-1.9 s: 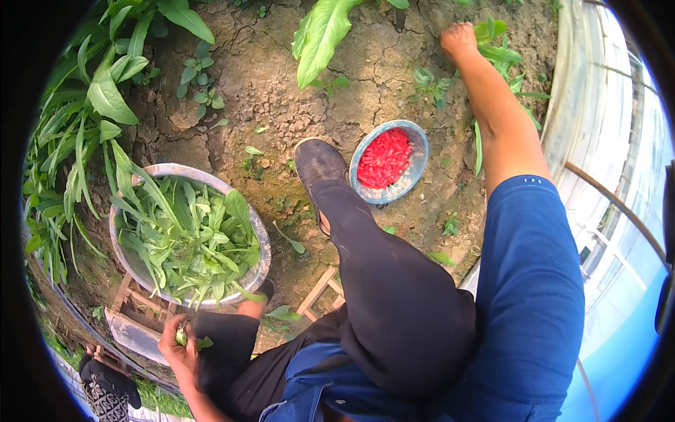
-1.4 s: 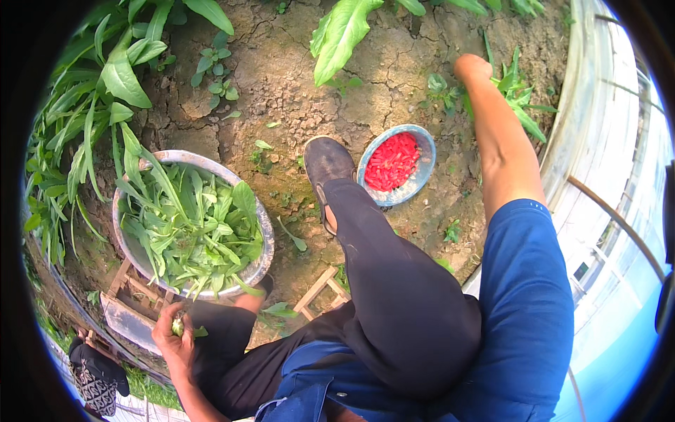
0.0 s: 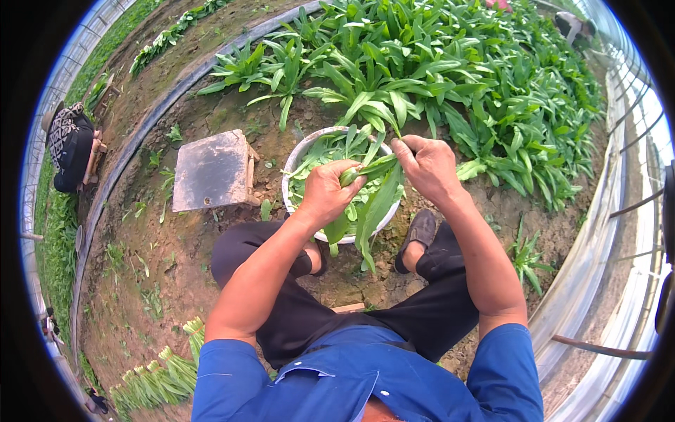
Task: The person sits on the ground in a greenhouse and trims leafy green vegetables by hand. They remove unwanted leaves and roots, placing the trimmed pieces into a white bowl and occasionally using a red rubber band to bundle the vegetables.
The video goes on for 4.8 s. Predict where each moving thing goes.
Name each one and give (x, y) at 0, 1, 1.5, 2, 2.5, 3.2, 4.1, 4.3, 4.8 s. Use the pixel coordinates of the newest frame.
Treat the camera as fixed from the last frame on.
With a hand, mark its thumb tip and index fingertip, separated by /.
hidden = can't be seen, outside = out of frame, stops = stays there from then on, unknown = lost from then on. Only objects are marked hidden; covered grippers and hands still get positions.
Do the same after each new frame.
bunch of trimmed leafy greens: (344, 195) (305, 176) (278, 178) (278, 181) (313, 173) (319, 186) (320, 187) (314, 199) (304, 216)
small leafy green plant: (380, 185) (330, 145) (316, 148) (318, 149) (332, 146) (335, 159) hidden hidden hidden
left hand: (363, 177)/(363, 168) (320, 166)/(320, 151) (332, 179)/(339, 160) (332, 177)/(338, 162) (326, 171)/(325, 156) (341, 178)/(334, 152) (329, 177)/(334, 173) (322, 184)/(326, 180) (309, 189)/(316, 179)
right hand: (397, 143)/(400, 146) (370, 133)/(375, 131) (371, 133)/(377, 146) (373, 131)/(376, 141) (361, 137)/(360, 135) (364, 152)/(364, 139) (527, 190)/(519, 191) (452, 276)/(445, 282) (447, 254)/(442, 258)

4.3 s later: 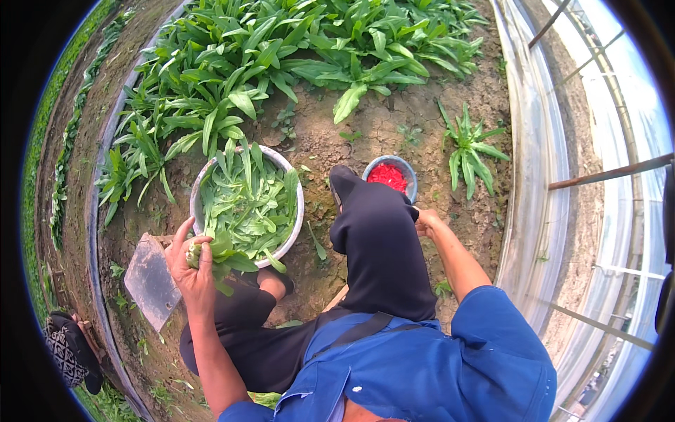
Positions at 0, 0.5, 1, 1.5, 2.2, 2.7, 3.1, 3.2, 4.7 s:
blue bowl of red rubber bands: (388, 180) (397, 155) (387, 137) stops
bunch of trimmed leafy greens: (211, 258) (226, 268) (237, 259) (252, 229) (255, 234) (255, 234) (264, 210) (266, 188) (202, 243)
leafy green plant with narrow leaves: (466, 146) (466, 146) (466, 146) (476, 140) (485, 159) (482, 176) (382, 97) (304, 96) (123, 286)
left hand: (207, 242)/(208, 235) (214, 244)/(212, 231) (228, 241)/(228, 230) (248, 222)/(250, 211) (251, 228)/(256, 215) (254, 227)/(256, 214) (279, 201)/(277, 185) (275, 183)/(265, 162) (197, 222)/(179, 196)
right hand: (411, 203)/(410, 211) (393, 186)/(392, 193) (438, 146)/(440, 143) (457, 151)/(460, 145) (467, 164)/(470, 162) (461, 166)/(466, 166) (386, 121)/(383, 107) (333, 118)/(327, 99) (187, 223)/(181, 197)

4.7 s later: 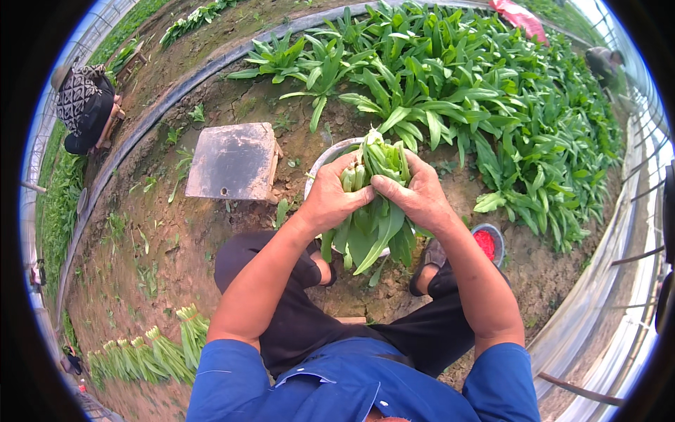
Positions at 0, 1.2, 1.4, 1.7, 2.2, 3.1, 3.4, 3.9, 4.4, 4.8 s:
bunch of trimmed leafy greens: (356, 200) (365, 211) (363, 212) (363, 210) (353, 209) (346, 213) (343, 218) (314, 175) (350, 200) (352, 216)
leafy green plant with narrow leaves: (387, 190) hidden hidden hidden hidden (389, 208) (392, 217) (392, 193) hidden hidden
left hand: (376, 185)/(374, 149) (373, 174)/(378, 165) (368, 176)/(374, 166) (377, 191)/(375, 172) (351, 181)/(356, 162) (363, 179)/(369, 161) (365, 185)/(373, 176) (348, 162)/(338, 158) (367, 176)/(361, 154) (351, 173)/(363, 159)
right hand: (374, 179)/(376, 152) (381, 180)/(373, 171) (383, 174)/(372, 171) (376, 179)/(371, 185) (414, 143)/(421, 135) (380, 199)/(372, 173) (406, 203)/(383, 184) (393, 188)/(395, 163) (355, 200)/(365, 161) (388, 164)/(389, 155)

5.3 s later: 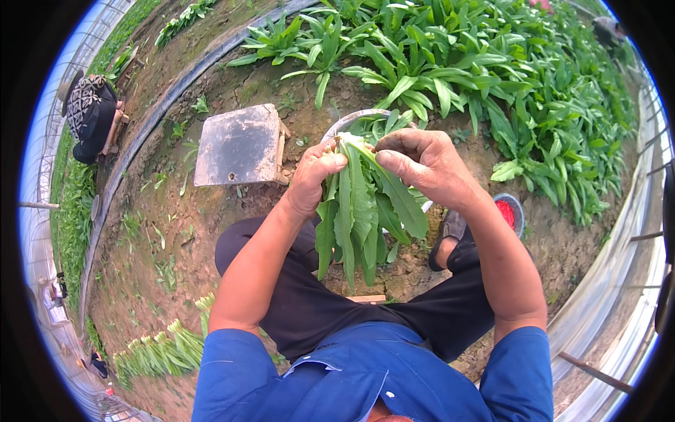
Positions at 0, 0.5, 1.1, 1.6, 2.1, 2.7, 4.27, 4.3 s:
bunch of trimmed leafy greens: (356, 195) (346, 204) (361, 195) (351, 197) (355, 189) (361, 196) (326, 170) (321, 171)
left hand: (342, 157)/(364, 147) (357, 172)/(369, 166) (362, 155)/(376, 146) (372, 170)/(370, 152) (367, 155)/(364, 142) (367, 173)/(372, 140) (338, 149)/(346, 137) (332, 150)/(345, 136)
right hand: (380, 157)/(380, 155) (382, 160)/(386, 147) (380, 155)/(382, 145) (391, 158)/(395, 156) (352, 186)/(372, 134) (368, 195)/(353, 178) (470, 263)/(472, 267) (455, 274)/(458, 277)

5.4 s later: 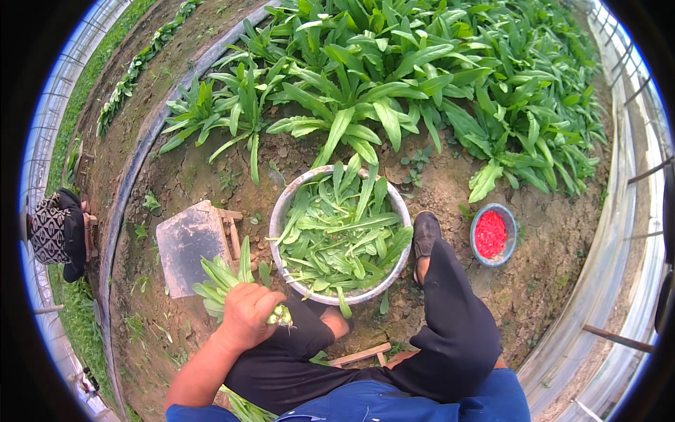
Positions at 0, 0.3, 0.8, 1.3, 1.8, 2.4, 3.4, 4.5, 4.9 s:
bunch of trimmed leafy greens: (245, 299) (250, 262) (252, 261) (242, 293) (232, 300) (230, 298) (297, 297) (292, 279) (308, 283)
large leafy green plant: (500, 161) (500, 161) (500, 161) (500, 161) (500, 161) (514, 155) (283, 171) (241, 283) (262, 299)
low wooden stool: (362, 357) (362, 358) (398, 334) (409, 326) stops
left hand: (275, 313)/(279, 301) (279, 284)/(282, 267) (279, 286)/(278, 267) (270, 312)/(266, 297) (247, 318)/(245, 300) (258, 306)/(250, 290) (350, 281)/(330, 264) (332, 258)/(316, 249) (317, 271)/(298, 263)
right hand: (454, 325)/(459, 327) (464, 317)/(468, 320) (479, 294)/(483, 297) (448, 239)/(452, 231) (477, 165)/(477, 157) (493, 169)/(496, 165) (379, 122)/(362, 91) (333, 151)/(330, 157) (326, 218)/(292, 172)

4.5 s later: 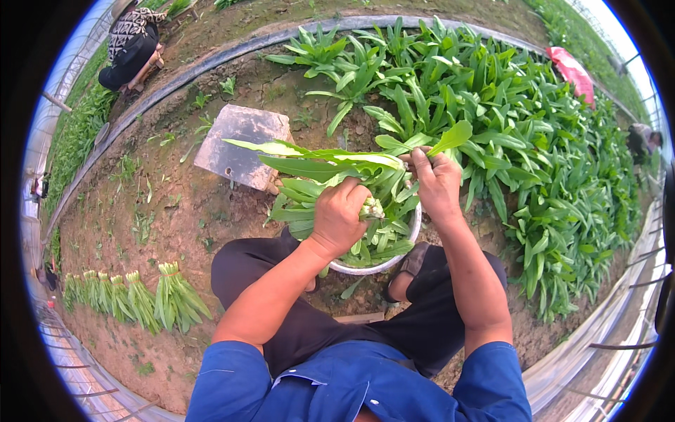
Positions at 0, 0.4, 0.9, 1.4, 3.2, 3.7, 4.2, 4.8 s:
bunch of trimmed leafy greens: (327, 206) (337, 215) (329, 219) (318, 215) (324, 202) (319, 205) (338, 206) (345, 211)
large leafy green plant: (343, 162) (349, 179) (373, 195) (383, 235) (402, 159) (378, 178) (386, 202) (382, 206)
left hand: (362, 213)/(362, 197) (349, 212)/(343, 197) (344, 217)/(342, 207) (333, 211)/(350, 188) (344, 196)/(336, 169) (332, 186)/(330, 163) (353, 197)/(353, 161) (353, 215)/(366, 161)
right hand: (416, 149)/(410, 151) (386, 181)/(392, 140) (408, 151)/(412, 139) (384, 168)/(377, 156) (372, 180)/(389, 153) (396, 169)/(397, 157) (366, 206)/(373, 168) (365, 208)/(364, 169)

